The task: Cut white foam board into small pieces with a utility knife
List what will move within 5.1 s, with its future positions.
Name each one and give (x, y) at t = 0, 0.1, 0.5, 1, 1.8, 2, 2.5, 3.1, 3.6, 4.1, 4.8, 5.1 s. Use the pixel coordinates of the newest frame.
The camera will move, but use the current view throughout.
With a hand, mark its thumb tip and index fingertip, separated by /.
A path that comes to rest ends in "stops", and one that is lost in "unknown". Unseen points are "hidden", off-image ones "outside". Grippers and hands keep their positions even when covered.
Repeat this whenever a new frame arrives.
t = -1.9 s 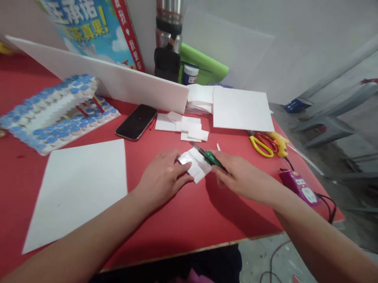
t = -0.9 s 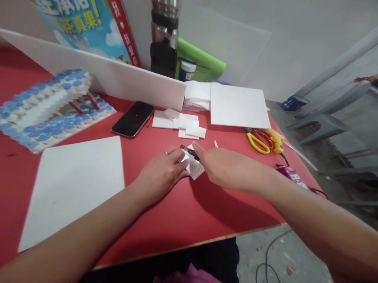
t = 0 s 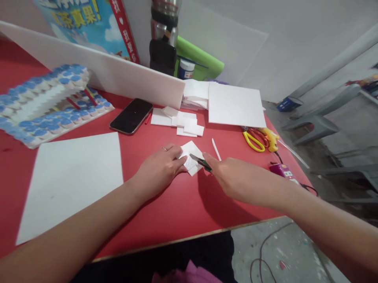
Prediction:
green utility knife: (203, 163) (204, 165) (214, 178) (242, 169) (205, 156) (202, 157) (200, 156) (205, 164) (209, 171) (229, 175) (204, 131) (217, 125)
small glossy foam board template: (187, 162) (188, 162) (187, 161) (187, 161) (192, 159) (192, 159) (192, 159) (191, 159) (192, 159) (190, 158) (181, 152) (169, 139)
white foam board rectangle: (193, 156) (193, 155) (195, 157) (193, 169) hidden hidden hidden hidden hidden hidden (181, 152) (170, 139)
left hand: (188, 167)/(185, 161) (188, 166)/(185, 161) (188, 165)/(184, 163) (183, 158)/(185, 163) (190, 165)/(187, 165) (191, 165)/(192, 163) (193, 166)/(193, 163) (193, 166)/(190, 167) (191, 166)/(191, 166) (193, 164)/(189, 164) (178, 145)/(185, 149) (170, 134)/(169, 137)
right hand: (225, 177)/(206, 163) (228, 181)/(209, 164) (242, 204)/(216, 168) (250, 184)/(241, 164) (219, 172)/(208, 149) (218, 173)/(204, 149) (217, 173)/(202, 150) (226, 182)/(207, 156) (229, 193)/(213, 163) (230, 183)/(223, 175) (192, 132)/(196, 140) (204, 129)/(213, 136)

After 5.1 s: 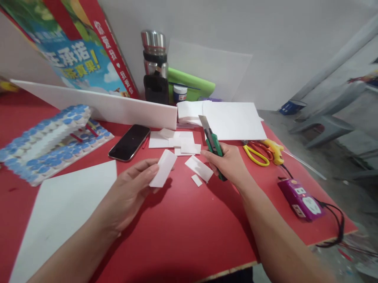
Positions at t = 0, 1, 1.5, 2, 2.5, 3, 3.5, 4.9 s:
green utility knife: (213, 146) (224, 200) (239, 164) (325, 266) (210, 160) (198, 159) (194, 167) (194, 173)
small glossy foam board template: (163, 168) (160, 146) (170, 153) (171, 158) (170, 158) (180, 171) (183, 173) (179, 175)
white foam board rectangle: (163, 168) hidden hidden (156, 147) stops
white foam board rectangle: (199, 168) (199, 168) (199, 168) (199, 168) (199, 166) (189, 175) (184, 178) (179, 180)
tiny white foam offcut: (197, 180) (228, 213) hidden hidden hidden hidden hidden hidden
left hand: (162, 165)/(164, 164) (161, 150)/(157, 145) (172, 161)/(168, 153) (173, 163)/(171, 155) (175, 168)/(170, 155) (181, 178)/(179, 169) (179, 179)/(184, 175) (171, 177)/(173, 174)
right hand: (200, 152)/(210, 158) (228, 218)/(238, 219) (230, 177)/(242, 179) outside/(325, 277) (204, 176)/(215, 170) (198, 178)/(194, 166) (190, 177)/(188, 172) (188, 180)/(193, 178)

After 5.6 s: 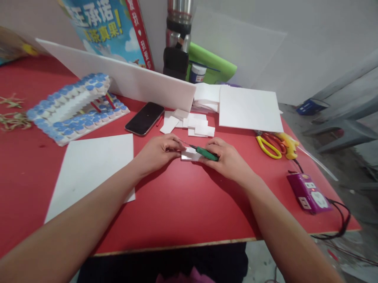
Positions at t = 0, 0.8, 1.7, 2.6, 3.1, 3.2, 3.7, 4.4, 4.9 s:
left hand: (183, 153)/(187, 153) (183, 156)/(186, 156) (182, 154)/(186, 155) (184, 151)/(188, 153) (167, 145)/(176, 150) (175, 149)/(181, 153) (189, 160)/(189, 151) (189, 157)/(191, 154) (186, 152)/(191, 154)

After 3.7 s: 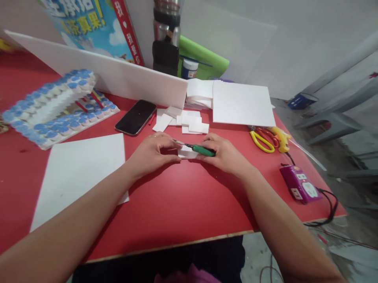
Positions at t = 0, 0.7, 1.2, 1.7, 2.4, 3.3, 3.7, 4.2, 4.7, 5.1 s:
left hand: (184, 158)/(183, 149) (183, 156)/(185, 152) (180, 150)/(186, 152) (181, 150)/(186, 154) (184, 156)/(186, 155) (176, 152)/(187, 155) (183, 155)/(186, 155) (180, 154)/(188, 154) (178, 146)/(181, 145) (193, 158)/(197, 156)

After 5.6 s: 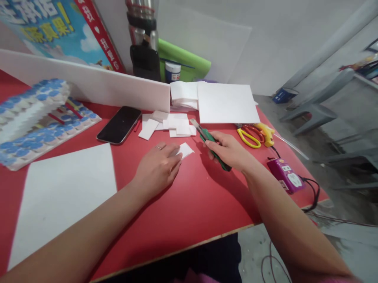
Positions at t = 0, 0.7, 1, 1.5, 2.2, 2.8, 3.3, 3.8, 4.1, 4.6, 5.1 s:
green utility knife: (211, 144) (194, 151) (191, 150) (195, 154) (211, 169) (185, 134) (287, 222) (188, 126) (192, 131) (192, 139) (187, 137)
small glossy foam board template: (183, 152) (184, 152) (184, 153) (184, 152) (184, 152) (179, 155) (177, 154) (174, 152) (176, 152) (178, 146) (172, 151)
white foam board rectangle: (186, 151) (185, 152) (185, 153) (185, 152) (187, 151) (180, 156) (178, 155) (175, 154) (176, 154) (178, 147) (172, 152)
left hand: (183, 159)/(182, 160) (182, 159)/(181, 161) (182, 159)/(183, 161) (182, 158)/(182, 163) (181, 159)/(181, 161) (169, 157)/(180, 160) (167, 153)/(178, 158) (182, 166)/(177, 161) (176, 160)/(176, 159) (179, 160)/(181, 146) (166, 143)/(168, 134)
right hand: (205, 143)/(208, 146) (202, 160)/(197, 152) (205, 160)/(198, 152) (207, 165)/(203, 161) (220, 180)/(211, 173) (190, 147)/(193, 147) (280, 226)/(291, 239) (183, 139)/(187, 137) (183, 141)/(188, 141) (177, 143)/(188, 144) (173, 149)/(183, 149)

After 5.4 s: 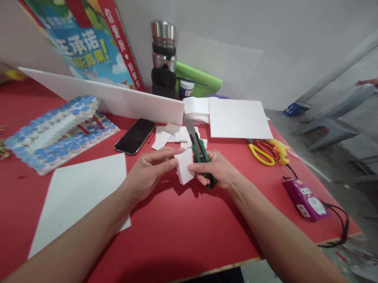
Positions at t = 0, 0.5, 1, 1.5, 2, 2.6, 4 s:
green utility knife: (200, 153) (201, 154) (197, 155) (202, 154) (202, 163) (201, 156) (199, 165)
left hand: (179, 161)/(182, 151) (181, 161)/(181, 151) (189, 176)/(186, 169) (187, 176)/(186, 167) (187, 174)/(186, 168) stops
right hand: (187, 167)/(196, 165) (187, 162)/(200, 164) (186, 166)/(195, 166) (193, 160)/(200, 163) (207, 173)/(198, 163) (194, 165)/(198, 160) (204, 175)/(196, 166)

